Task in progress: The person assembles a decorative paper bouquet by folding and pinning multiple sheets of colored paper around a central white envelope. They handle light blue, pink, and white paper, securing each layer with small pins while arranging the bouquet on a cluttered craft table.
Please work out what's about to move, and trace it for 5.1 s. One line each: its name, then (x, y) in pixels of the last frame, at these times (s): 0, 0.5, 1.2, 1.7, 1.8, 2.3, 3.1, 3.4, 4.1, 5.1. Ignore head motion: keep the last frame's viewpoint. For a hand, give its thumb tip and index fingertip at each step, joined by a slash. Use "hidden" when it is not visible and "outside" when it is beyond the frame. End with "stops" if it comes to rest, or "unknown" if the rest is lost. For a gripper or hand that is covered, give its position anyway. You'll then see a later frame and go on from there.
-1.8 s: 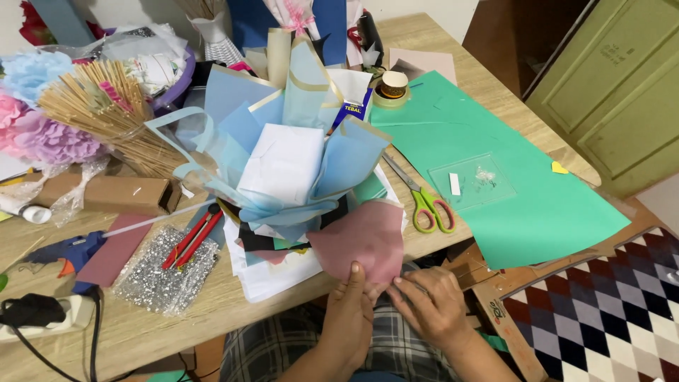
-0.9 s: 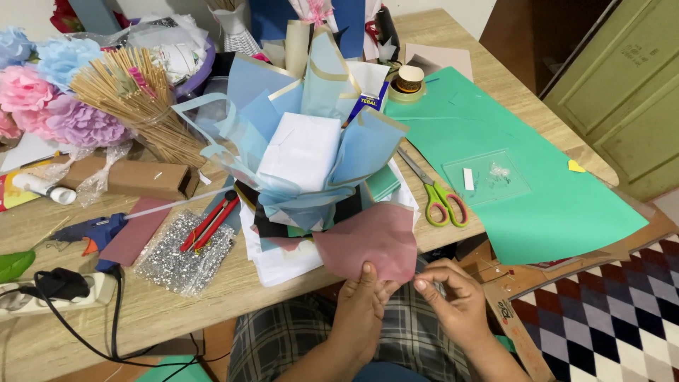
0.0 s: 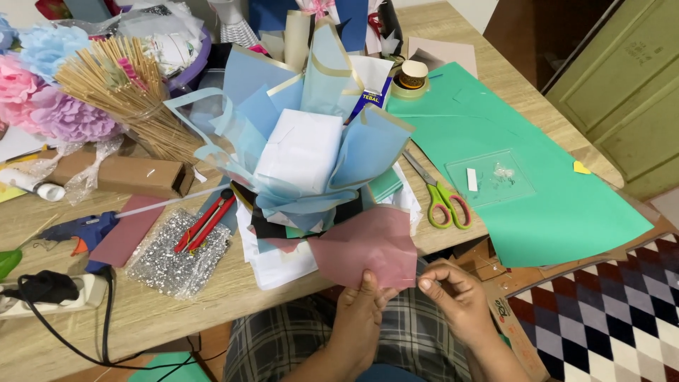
pink paper sheet: (366, 247) (342, 237) (364, 260) (389, 280) (386, 284) (411, 278) (410, 303) (402, 305) (399, 306) (402, 300)
clear plastic tray with scraps: (490, 178) (490, 178) (479, 177) (475, 185) (474, 182) (481, 182) (490, 177) stops
left hand: (367, 272)/(383, 294) (338, 261)/(350, 259) (369, 272)/(383, 263) (401, 307)/(399, 311) (401, 308)/(401, 311) (416, 327)/(415, 321) (396, 350)/(406, 334) (367, 305)/(382, 280) (388, 304)/(385, 303) (400, 314)/(401, 321)
right hand: (421, 283)/(421, 285) (477, 250)/(476, 252) (493, 187)/(498, 177) (497, 183)/(494, 177) (499, 180)/(502, 171) (458, 215)/(477, 176) (427, 280)/(421, 245) (421, 308)/(410, 270) (410, 288)/(396, 264) (407, 292)/(394, 262)

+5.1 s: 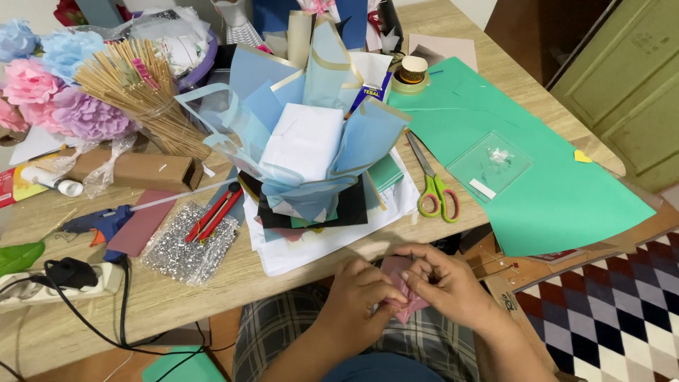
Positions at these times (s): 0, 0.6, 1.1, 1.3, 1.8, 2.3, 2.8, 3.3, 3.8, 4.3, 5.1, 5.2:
pink paper sheet: (403, 286) (411, 267) (421, 263) (425, 257) (414, 264) (418, 262) (415, 279) (387, 286) (389, 293) (393, 282) (426, 255) (424, 254)
left hand: (402, 299)/(402, 305) (400, 307)/(406, 314) (398, 302)/(403, 317) (401, 311)/(401, 323) (389, 297)/(393, 308) (399, 311)/(390, 323) (387, 304)/(382, 311) (375, 278)/(369, 282) (375, 277)/(367, 285) (374, 276)/(381, 270) (373, 257)/(354, 283) (365, 253)/(358, 271)
right hand: (408, 280)/(395, 251) (412, 277)/(399, 248) (412, 275)/(401, 243) (412, 279)/(401, 244) (413, 283)/(411, 238) (416, 285)/(414, 242) (433, 277)/(424, 245) (403, 283)/(408, 254) (400, 286)/(404, 263) (402, 276)/(405, 274) (388, 304)/(389, 300) (389, 320)/(389, 317)

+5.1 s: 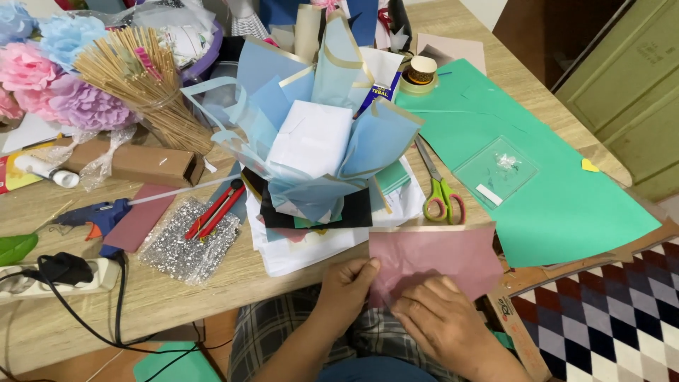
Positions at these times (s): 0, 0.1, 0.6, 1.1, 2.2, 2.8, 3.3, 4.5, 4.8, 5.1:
pink paper sheet: (433, 261) (429, 260) (405, 260) (402, 257) (410, 313) (541, 231) (430, 194) (360, 203) (365, 217) (349, 225)
blue paper bouquet with white center: (313, 138) (313, 138) (313, 138) (313, 138) (313, 138) (311, 142) (273, 136) (301, 139) (322, 151) (319, 151)
left hand: (377, 261)/(357, 287) (368, 256)/(361, 275) (355, 256)/(361, 276) (354, 257)/(345, 282) (386, 297)/(383, 308) (346, 206)/(250, 187) (315, 184)/(221, 195) (325, 199)/(252, 175) (335, 214)/(282, 177) (330, 215)/(275, 175)
right hand: (394, 311)/(394, 307) (394, 327)/(394, 324) (509, 170)/(514, 173) (497, 168)/(507, 160) (458, 329)/(429, 242) (535, 232)/(577, 236) (410, 214)/(424, 175) (318, 262)/(315, 250) (361, 237)/(361, 230) (350, 215)/(353, 205)

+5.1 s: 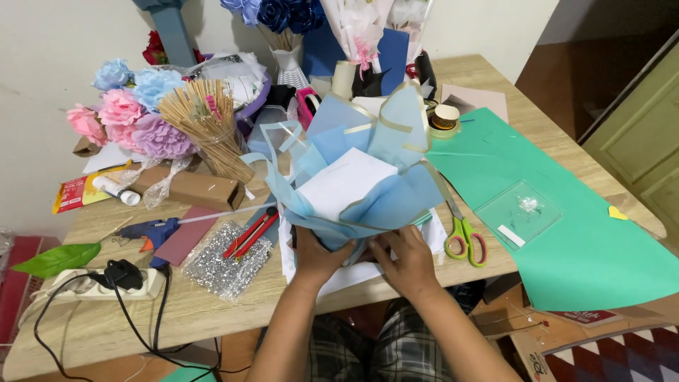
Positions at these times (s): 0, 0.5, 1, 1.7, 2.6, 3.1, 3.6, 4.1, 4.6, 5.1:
pink paper sheet: (371, 253) hidden hidden hidden hidden hidden (350, 248) stops
blue paper bouquet with white center: (348, 183) (349, 185) (350, 185) (355, 188) (349, 184) (339, 182) (320, 180) (329, 183) (314, 187) (290, 183)
translucent gray-white paper sheet: hidden hidden hidden hidden (376, 256) (379, 248) (381, 238) (379, 247) (386, 240) (390, 219)
left hand: (354, 241)/(307, 202) (355, 241)/(308, 204) (357, 242)/(306, 205) (361, 239)/(309, 200) (358, 240)/(310, 201) (352, 236)/(304, 199) (341, 232)/(284, 202) (344, 239)/(299, 204) (324, 232)/(303, 214) (288, 236)/(291, 215)
right hand: (373, 243)/(376, 233) (373, 243)/(385, 247) (354, 248)/(376, 247) (365, 241)/(378, 239) (394, 255)/(395, 257) (395, 257)/(398, 262) (399, 254)/(400, 260) (402, 240)/(423, 211) (403, 220)/(406, 200) (426, 206)/(422, 191)

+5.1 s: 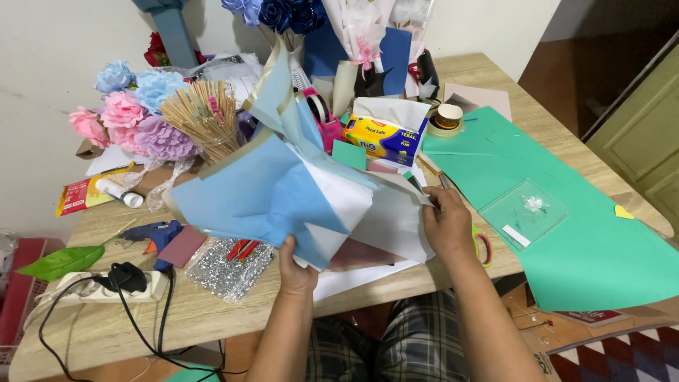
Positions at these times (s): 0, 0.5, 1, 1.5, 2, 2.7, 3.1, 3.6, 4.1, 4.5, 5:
blue paper bouquet with white center: (292, 186) (282, 185) (289, 186) (298, 187) (280, 187) (253, 175) (260, 174) (302, 179) (360, 188) stops
translucent gray-white paper sheet: (393, 221) (391, 215) (385, 218) (404, 234) (387, 223) (371, 225) (375, 222) (436, 188) (506, 223) (457, 305) (404, 322)
left hand: (290, 238)/(293, 217) (265, 233)/(281, 211) (267, 236)/(284, 211) (275, 239)/(290, 214) (267, 238)/(289, 213) (254, 246)/(273, 222) (256, 231)/(276, 207) (300, 227)/(291, 211) (359, 249)/(295, 210) (390, 329)/(353, 287) (373, 300)/(377, 303)
right hand: (429, 207)/(425, 192) (435, 204)/(429, 188) (390, 210)/(395, 168) (366, 195)/(368, 190) (368, 184)/(373, 180) (369, 184)/(376, 182) (379, 181)/(387, 177) (463, 147)/(475, 151) (563, 197)/(573, 204) (498, 271)/(507, 271) (449, 305)/(453, 300)

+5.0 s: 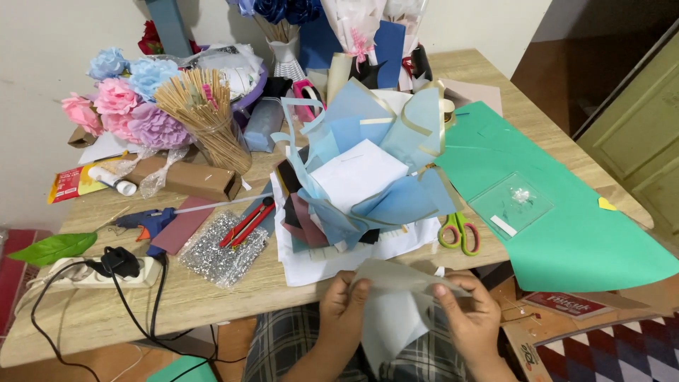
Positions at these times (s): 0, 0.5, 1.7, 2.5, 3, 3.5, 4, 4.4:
translucent gray-white paper sheet: (396, 306) (396, 326) (390, 349) (375, 335) (385, 321) (374, 304) (373, 310) (383, 318)
left hand: (366, 283)/(370, 287) (376, 299)/(381, 300) (389, 318)/(388, 318) (364, 298)/(364, 302) (366, 288)/(366, 295) (347, 283)/(349, 284) (345, 305)/(352, 300) (370, 345)/(372, 346)
right hand: (439, 289)/(444, 284) (426, 304)/(417, 276) (454, 284)/(451, 285) (567, 182)/(562, 201) (511, 202)/(524, 204) (433, 303)/(410, 292) (416, 294)/(416, 303) (436, 283)/(432, 287)

